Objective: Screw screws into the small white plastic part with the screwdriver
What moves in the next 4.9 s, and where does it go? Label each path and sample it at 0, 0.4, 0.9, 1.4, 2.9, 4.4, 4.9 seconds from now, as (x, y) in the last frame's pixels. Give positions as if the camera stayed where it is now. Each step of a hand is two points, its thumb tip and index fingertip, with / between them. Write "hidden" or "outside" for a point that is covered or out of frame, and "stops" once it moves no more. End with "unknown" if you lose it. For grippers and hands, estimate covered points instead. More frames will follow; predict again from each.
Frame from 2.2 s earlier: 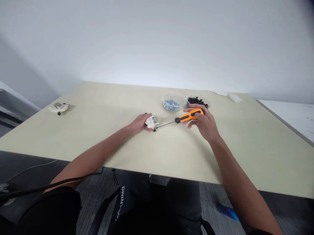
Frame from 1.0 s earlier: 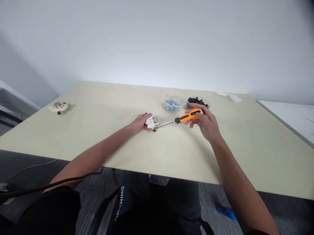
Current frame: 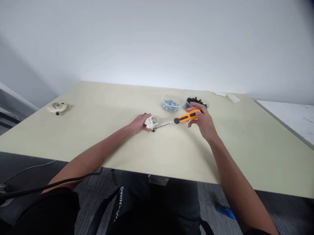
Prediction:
orange and black screwdriver: (180, 119) (179, 120) (179, 119) (179, 119) (182, 116) (171, 120) (173, 113)
small white plastic part: (151, 123) (150, 123) (151, 123) (151, 123) (151, 119) (145, 112) (144, 110)
left hand: (153, 114)/(154, 122) (153, 114)/(153, 122) (152, 114)/(154, 122) (153, 114)/(154, 121) (149, 113)/(153, 115) (146, 118)/(146, 103) (144, 116)/(145, 101)
right hand: (196, 111)/(191, 105) (194, 111)/(189, 107) (193, 111)/(190, 106) (192, 112)/(189, 107) (191, 114)/(191, 103) (177, 120)/(175, 123) (184, 115)/(181, 112)

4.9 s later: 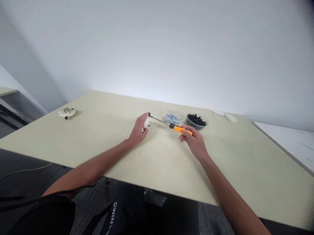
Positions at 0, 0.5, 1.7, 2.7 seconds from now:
orange and black screwdriver: (174, 127) (171, 128) stops
left hand: (147, 128)/(149, 114) (152, 132)/(160, 124) (155, 134)/(164, 128) (145, 125)/(143, 118)
right hand: (184, 130)/(182, 127) (182, 132)/(179, 129) (178, 135)/(177, 132) (181, 133)/(179, 130)

